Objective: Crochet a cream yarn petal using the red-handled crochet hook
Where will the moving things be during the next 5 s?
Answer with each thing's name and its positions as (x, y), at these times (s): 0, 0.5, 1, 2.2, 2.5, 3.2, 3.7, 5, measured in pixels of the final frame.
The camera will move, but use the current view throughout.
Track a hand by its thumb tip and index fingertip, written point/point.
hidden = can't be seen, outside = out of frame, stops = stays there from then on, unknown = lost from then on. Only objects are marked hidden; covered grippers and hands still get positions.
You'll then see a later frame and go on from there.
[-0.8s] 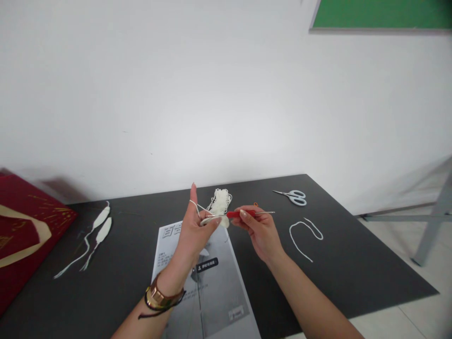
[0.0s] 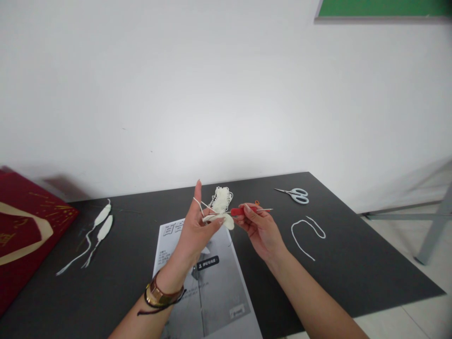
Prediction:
red-handled crochet hook: (242, 211) (241, 214) (243, 213) (254, 213) (245, 211) (235, 234) (248, 216) (257, 220)
cream crocheted petal: (227, 221) (226, 222) (228, 224) (230, 226) (229, 224) (225, 217) (225, 227) (215, 247)
left hand: (227, 216)/(196, 186) (226, 217)/(194, 186) (226, 217)/(198, 187) (229, 223)/(197, 185) (227, 220)/(199, 186) (220, 216)/(205, 189) (221, 223)/(209, 186) (214, 242)/(221, 198)
right hand: (245, 207)/(243, 207) (245, 208)/(242, 211) (247, 206)/(244, 209) (258, 205)/(256, 210) (250, 203)/(246, 207) (237, 244)/(227, 238) (250, 213)/(246, 212) (261, 218)/(257, 219)

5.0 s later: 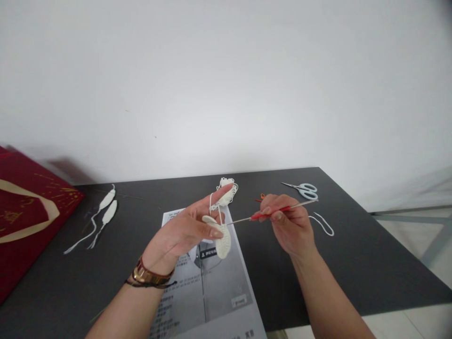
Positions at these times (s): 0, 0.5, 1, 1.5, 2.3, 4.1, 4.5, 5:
red-handled crochet hook: (268, 214) (269, 216) (248, 206) (253, 214) (262, 211) (253, 206) (250, 210) (250, 212)
cream crocheted petal: (222, 238) (221, 249) (231, 221) (230, 216) hidden (236, 228) (241, 229) (243, 229)
left hand: (220, 234)/(228, 189) (222, 247)/(238, 202) (230, 219)/(229, 185) (232, 214)/(216, 180) unknown
right hand: (274, 211)/(269, 213) (275, 210)/(271, 214) (253, 200)/(249, 202) (249, 215)/(245, 209) (267, 208)/(262, 209) (251, 207)/(251, 204) (251, 208)/(248, 206) (244, 220)/(247, 209)

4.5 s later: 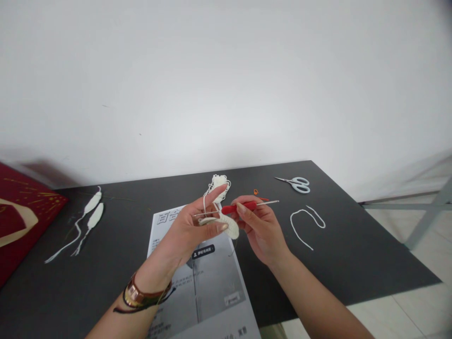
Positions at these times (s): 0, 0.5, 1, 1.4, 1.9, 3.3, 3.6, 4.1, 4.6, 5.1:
red-handled crochet hook: (239, 207) (238, 209) (241, 206) (254, 203) (252, 201) (260, 209) (260, 212) (260, 214) (260, 214) (244, 236)
cream crocheted petal: (230, 227) (231, 227) (231, 228) (229, 231) (226, 224) (226, 243) (224, 239) (222, 236) (222, 236) (214, 223)
left hand: (226, 223)/(221, 188) (227, 225)/(220, 184) (227, 225)/(223, 188) (229, 226)/(225, 190) (227, 219)/(220, 187) (229, 240)/(233, 206) (227, 235)/(229, 205) (224, 232)/(228, 203) (224, 233)/(227, 204) (217, 221)/(219, 197)
right hand: (239, 205)/(236, 203) (232, 219)/(235, 206) (245, 201)/(242, 205) (255, 199)/(254, 203) (252, 198)/(249, 199) (261, 205)/(258, 211) (259, 211)/(256, 215) (256, 214)/(253, 218) (255, 214)/(255, 218) (237, 235)/(229, 236)

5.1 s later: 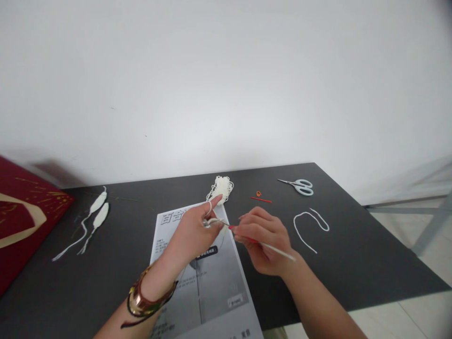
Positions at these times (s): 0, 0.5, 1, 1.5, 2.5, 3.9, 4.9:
red-handled crochet hook: (247, 237) (241, 219) (241, 226) (260, 214) (243, 206) (245, 202) (250, 209)
cream crocheted petal: (218, 224) (217, 206) (209, 204) (219, 217) (229, 222) (225, 215) (218, 220)
left hand: (221, 222)/(222, 198) (218, 203)/(213, 185) (213, 202)/(207, 179) (219, 214)/(222, 200) (213, 222)/(223, 219) (226, 210)/(218, 184) (216, 214)/(219, 188)
right hand: (240, 236)/(232, 237) (238, 221)/(232, 218) (237, 228)/(228, 222) (253, 213)/(248, 214) (245, 198)/(243, 206) (247, 197)/(242, 200) (246, 209)/(241, 209)

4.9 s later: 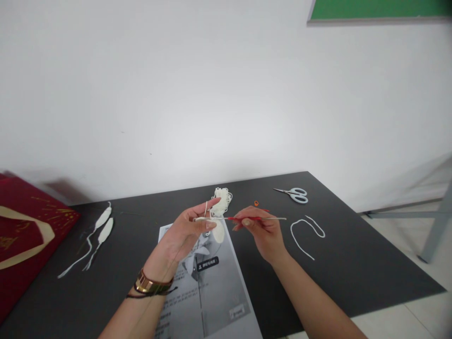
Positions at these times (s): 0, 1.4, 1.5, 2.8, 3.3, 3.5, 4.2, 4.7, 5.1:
red-handled crochet hook: (246, 218) (241, 213) (242, 213) (252, 215) (255, 218) (257, 219) (259, 219) (241, 212) (240, 212)
cream crocheted petal: (218, 230) (223, 227) (223, 228) hidden (212, 247) (212, 247) (210, 250) (221, 230) (227, 223)
right hand: (243, 218)/(238, 218) (244, 207)/(240, 209) (244, 206)/(239, 209) (254, 213)/(251, 214) (255, 217)/(250, 220) (255, 220)/(250, 222) (257, 218)/(253, 221) (243, 205)/(241, 209) (244, 205)/(239, 210)

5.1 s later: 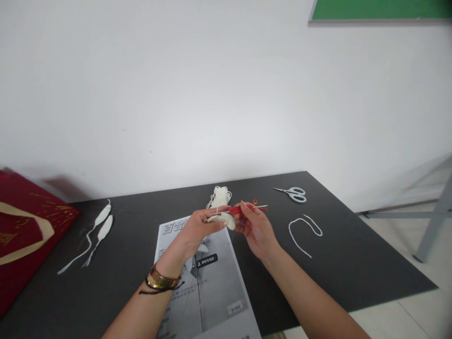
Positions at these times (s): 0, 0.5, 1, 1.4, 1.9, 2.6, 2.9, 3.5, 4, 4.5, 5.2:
red-handled crochet hook: (239, 210) (241, 210) (241, 207) (234, 213) (242, 211) (244, 207) (241, 209) (239, 210) (244, 211) (243, 210) (252, 215)
cream crocheted petal: (226, 220) (229, 222) (230, 216) (230, 225) (233, 224) (234, 216) (233, 219) (233, 221) (226, 215) (227, 225) (225, 240)
left hand: (227, 223)/(229, 208) (226, 227)/(226, 204) (227, 222)/(225, 201) (226, 230)/(226, 203) (206, 213)/(205, 222) (229, 218)/(213, 190) (226, 216)/(210, 189) (227, 220)/(211, 187) (226, 217)/(209, 190) (218, 223)/(221, 198) (220, 236)/(226, 207)
right hand: (243, 203)/(238, 207) (243, 203)/(239, 209) (245, 201)/(241, 206) (234, 210)/(230, 210) (238, 213)/(239, 209) (237, 210)/(240, 206) (235, 210)/(237, 207) (238, 208)/(238, 208) (238, 211)/(235, 210) (243, 209)/(242, 208) (250, 211)/(249, 216)

